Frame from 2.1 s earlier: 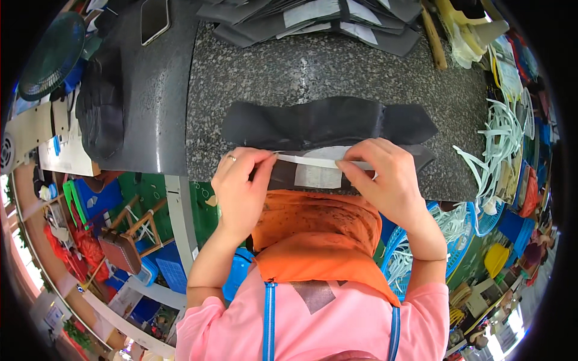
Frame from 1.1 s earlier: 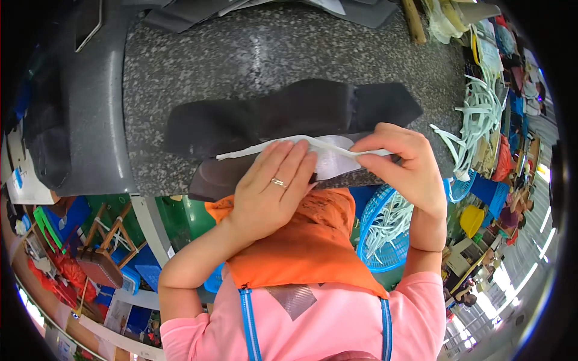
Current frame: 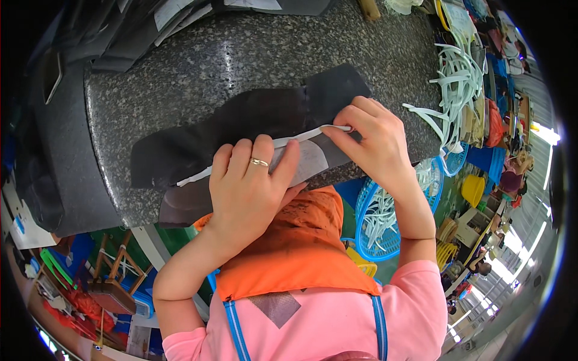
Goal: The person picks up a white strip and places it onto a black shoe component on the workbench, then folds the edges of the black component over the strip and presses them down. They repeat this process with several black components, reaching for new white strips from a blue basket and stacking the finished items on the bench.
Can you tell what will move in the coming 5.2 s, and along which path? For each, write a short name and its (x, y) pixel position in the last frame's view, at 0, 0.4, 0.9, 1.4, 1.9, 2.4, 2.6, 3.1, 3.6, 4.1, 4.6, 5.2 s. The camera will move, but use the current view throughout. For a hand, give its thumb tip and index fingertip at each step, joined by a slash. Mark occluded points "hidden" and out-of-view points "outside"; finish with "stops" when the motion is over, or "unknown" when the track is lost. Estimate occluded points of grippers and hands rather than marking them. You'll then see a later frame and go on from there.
black shoe component: (262, 126) (257, 132) (239, 167) (241, 169) (279, 156) (276, 141) (266, 140) (270, 140) (271, 149) (278, 152) (272, 148) (231, 167)
white strip: (278, 143) (256, 145) (340, 130) (334, 125) (322, 128) hidden hidden hidden hidden hidden hidden hidden
left hand: (290, 183)/(294, 145) (266, 192)/(267, 172) (226, 195)/(226, 182) (195, 214)/(200, 187) (266, 191)/(262, 161) (288, 181)/(301, 159) (298, 172)/(303, 158) (280, 188)/(291, 160) (268, 200)/(272, 174) (262, 195)/(275, 174) (260, 201)/(268, 173) (214, 231)/(171, 163)
right hand: (329, 131)/(344, 129) (340, 118)/(361, 94) (260, 194)/(245, 178) (268, 205)/(257, 193) (345, 178)/(328, 151) (341, 146)/(343, 125) (346, 130)/(348, 113) (329, 181)/(334, 139) (299, 172)/(292, 164) (310, 181)/(308, 176) (296, 192)/(289, 175) (269, 217)/(263, 195)

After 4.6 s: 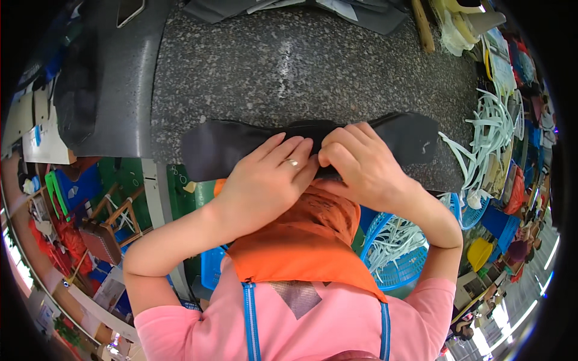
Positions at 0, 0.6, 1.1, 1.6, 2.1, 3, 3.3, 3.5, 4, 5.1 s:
black shoe component: (314, 140) (275, 141) (144, 56) (77, 90) stops
white strip: hidden hidden hidden (467, 155) (462, 140) (286, 143) (280, 129) (278, 123) (294, 122) (329, 125)
left hand: (292, 180)/(308, 156) (248, 182)/(229, 110) (142, 96)/(106, 69) unknown
right hand: (327, 181)/(328, 161) (304, 186)/(305, 164) (299, 138)/(286, 132) (317, 164)/(317, 158) (440, 128)/(443, 122) (312, 171)/(318, 153) (325, 146)/(334, 141) (328, 144)/(336, 141) (336, 132)/(346, 130) (384, 141)/(395, 140)

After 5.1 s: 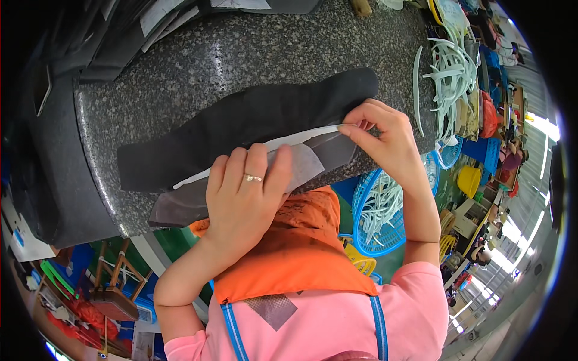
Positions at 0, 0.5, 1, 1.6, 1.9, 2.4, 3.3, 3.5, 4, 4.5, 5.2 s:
black shoe component: (257, 131) (235, 135) (249, 167) (236, 164) (239, 162) (274, 158) (266, 148) (257, 152) (247, 148) (260, 148) (272, 154)
white strip: (271, 143) (205, 174) (256, 164) (324, 152) (334, 143) hidden hidden hidden hidden hidden hidden
left hand: (270, 188)/(280, 152) (249, 198)/(246, 185) (219, 204)/(216, 189) (178, 201)/(182, 179) (175, 217)/(177, 181) (254, 194)/(257, 169) (276, 184)/(294, 158) (278, 186)/(294, 162) (283, 187)/(298, 167) (257, 186)/(262, 170) (258, 199)/(263, 181)
right hand: (338, 131)/(349, 125) (259, 137)/(257, 88) (267, 209)/(247, 195) (256, 209)/(238, 195) (256, 202)/(242, 188) (338, 164)/(322, 138) (322, 176)/(332, 148) (334, 153)/(344, 132) (338, 160)/(344, 130) (288, 181)/(282, 166) (295, 193)/(299, 186)

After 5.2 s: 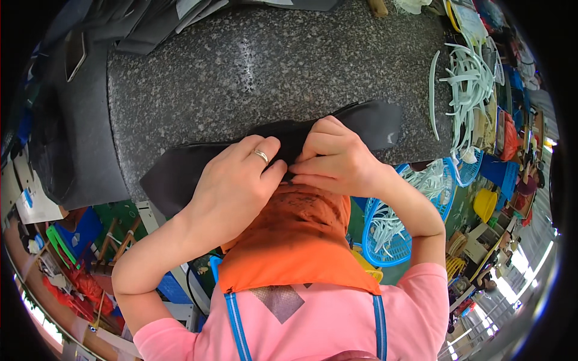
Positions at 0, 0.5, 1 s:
black shoe component: (289, 144) (290, 145) (249, 138)
left hand: (268, 180)/(275, 163) (262, 177)/(275, 161) (253, 183)/(244, 121)
right hand: (305, 180)/(310, 172) (311, 173)/(313, 158) (286, 170)/(271, 142)

